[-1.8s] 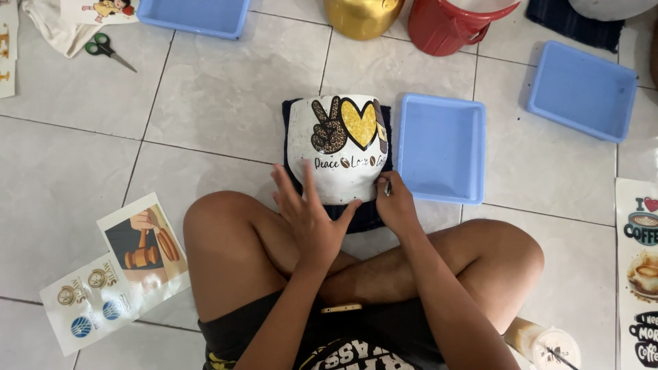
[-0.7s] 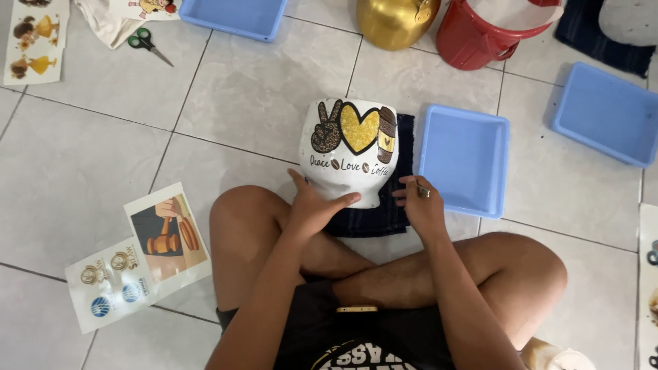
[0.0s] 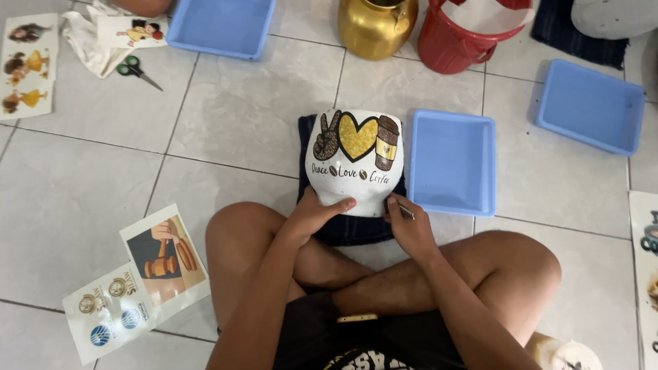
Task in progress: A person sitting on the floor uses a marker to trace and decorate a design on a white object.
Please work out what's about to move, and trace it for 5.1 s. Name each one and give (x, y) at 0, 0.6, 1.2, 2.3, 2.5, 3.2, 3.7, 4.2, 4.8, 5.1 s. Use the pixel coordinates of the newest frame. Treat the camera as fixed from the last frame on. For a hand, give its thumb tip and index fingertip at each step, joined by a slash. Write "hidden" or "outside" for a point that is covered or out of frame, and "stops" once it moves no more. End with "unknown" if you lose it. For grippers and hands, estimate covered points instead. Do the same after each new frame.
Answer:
slim silver craft knife: (404, 210) (430, 216) (428, 191) (421, 183) (415, 183) (412, 184) (411, 182) (410, 182) stops
left hand: (375, 194)/(331, 179) (363, 213)/(335, 175) (373, 218)/(361, 183) (371, 220)/(361, 184) (371, 219)/(362, 185) (371, 217)/(360, 184) (371, 216)/(365, 186) (369, 216)/(364, 185) (364, 214)/(362, 184) (363, 214)/(362, 185)
right hand: (389, 198)/(387, 197) (418, 195)/(413, 190) (404, 180)/(401, 178) (393, 184)/(397, 179) (390, 188)/(395, 182) (390, 191)/(393, 186) (389, 187)/(393, 183) stops

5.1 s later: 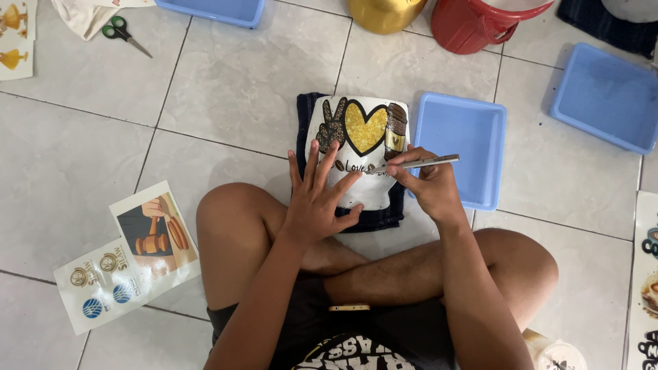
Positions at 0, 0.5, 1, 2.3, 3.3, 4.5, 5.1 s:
white pot with Peace Love Coffee decal: (358, 150) (356, 150) (354, 151) (357, 154) (358, 147) (357, 137) (357, 136)
slim silver craft knife: (413, 164) (414, 162) (416, 161) (414, 211) (439, 194) (417, 175) (415, 174)
left hand: (361, 202)/(361, 171) (360, 202)/(358, 171) (359, 201)/(357, 171) (368, 208)/(371, 173) (376, 203)/(365, 155) (392, 186)/(376, 152) (392, 186)/(376, 150)
right hand: (389, 170)/(393, 165) (389, 169)/(393, 164) (388, 169)/(394, 164) (401, 192)/(401, 196) (437, 182)/(432, 188) (409, 165)/(404, 159) (408, 164)/(402, 156)

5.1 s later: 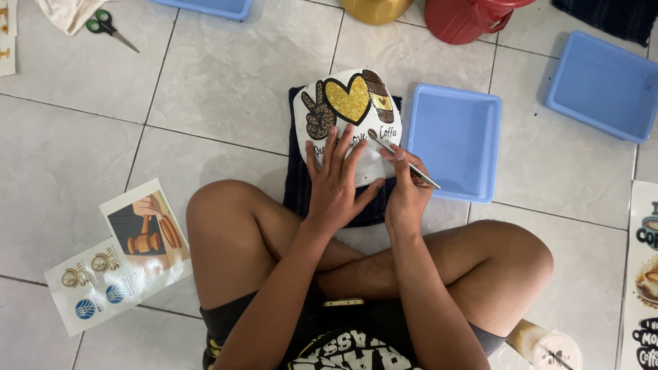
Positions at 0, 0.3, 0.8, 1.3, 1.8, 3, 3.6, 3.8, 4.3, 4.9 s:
white pot with Peace Love Coffee decal: (347, 126) (347, 126) (346, 126) (345, 125) (343, 126) (336, 128) (335, 127) (336, 127) (337, 131) (331, 142)
slim silver craft knife: (407, 163) (405, 165) (403, 169) (401, 169) (397, 166) (390, 167) (389, 165) (390, 162) (398, 154) (394, 155)
left hand: (384, 176)/(367, 140) (384, 175)/(367, 141) (383, 175)/(366, 140) (382, 174)/(363, 140) (375, 176)/(355, 140) (361, 179)/(350, 144) (356, 180)/(345, 143) (355, 180)/(346, 143) (358, 181)/(347, 145) (346, 190)/(332, 153)
right hand: (399, 154)/(394, 146) (397, 154)/(391, 148) (393, 157)/(389, 151) (393, 158)/(388, 151) (387, 158)/(386, 151) (378, 158)/(377, 150) (379, 157)/(374, 150) (379, 154)/(375, 148) (379, 151)/(378, 145) (374, 154)/(372, 148)

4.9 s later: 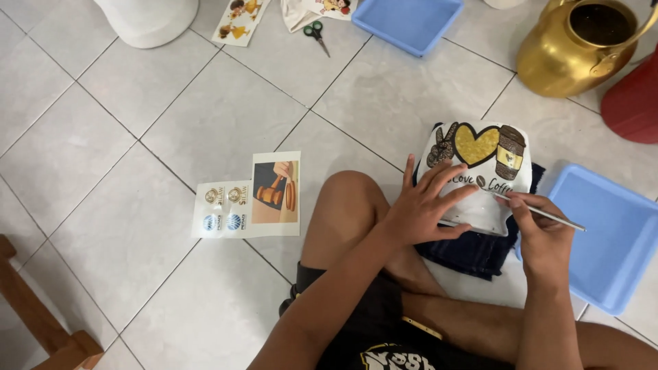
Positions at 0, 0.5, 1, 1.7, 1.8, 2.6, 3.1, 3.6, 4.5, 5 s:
slim silver craft knife: (538, 211) (527, 205) (526, 205) (530, 201) (531, 200) (537, 194) (538, 191) (538, 182) stops
right hand: (516, 202)/(515, 196) (501, 199)/(505, 194) (503, 199)/(504, 195) (503, 197)/(504, 190) (503, 197)/(506, 191) (509, 196)/(513, 191) (508, 197)/(515, 189) (504, 195)/(516, 185) (509, 193)/(519, 182) (512, 190)/(521, 183)

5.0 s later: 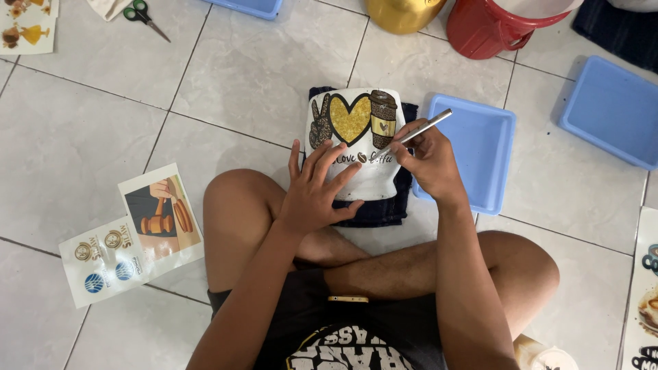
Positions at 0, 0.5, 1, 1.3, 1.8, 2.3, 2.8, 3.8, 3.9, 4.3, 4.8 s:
slim silver craft knife: (413, 134) (415, 133) (416, 134) (416, 133) (427, 143) (435, 186) (403, 186) (400, 184) (399, 184) (399, 183) (379, 189)
left hand: (362, 195)/(362, 162) (363, 196)/(362, 161) (363, 195)/(363, 160) (362, 194)/(362, 160) (362, 194)/(361, 158) (362, 188)/(368, 147) stops
right hand: (391, 149)/(397, 139) (395, 147)/(400, 139) (398, 145)/(402, 139) (398, 144)/(403, 139) (409, 139)/(413, 144) (425, 175)/(423, 166) (397, 174)/(397, 158) (392, 171)/(391, 159) (390, 170)/(390, 157) (390, 171)/(390, 159) (372, 174)/(376, 162)

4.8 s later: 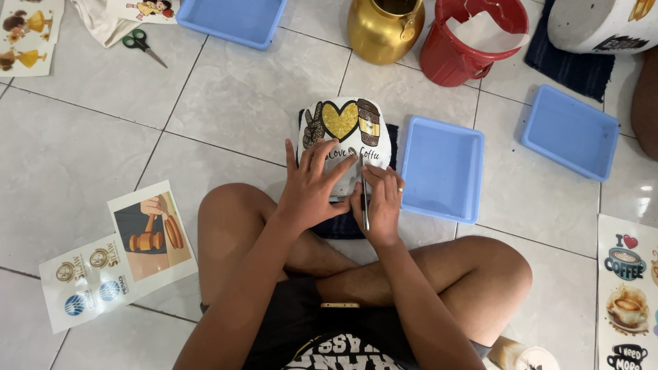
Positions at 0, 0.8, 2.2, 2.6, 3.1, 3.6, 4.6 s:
slim silver craft knife: (364, 195) (358, 197) (371, 196) (366, 198) (364, 198) (379, 195) (374, 198)
left hand: (344, 194)/(356, 156) (341, 194)/(347, 155) (329, 200)/(340, 159) (327, 202)/(337, 162) (326, 203)/(335, 160) (326, 202)/(334, 164) (329, 204)/(334, 168)
right hand: (357, 182)/(361, 170) (352, 183)/(351, 171) (363, 187)/(363, 173) (357, 189)/(358, 175) (356, 188)/(356, 177) (366, 186)/(366, 179) (359, 179)/(361, 184)

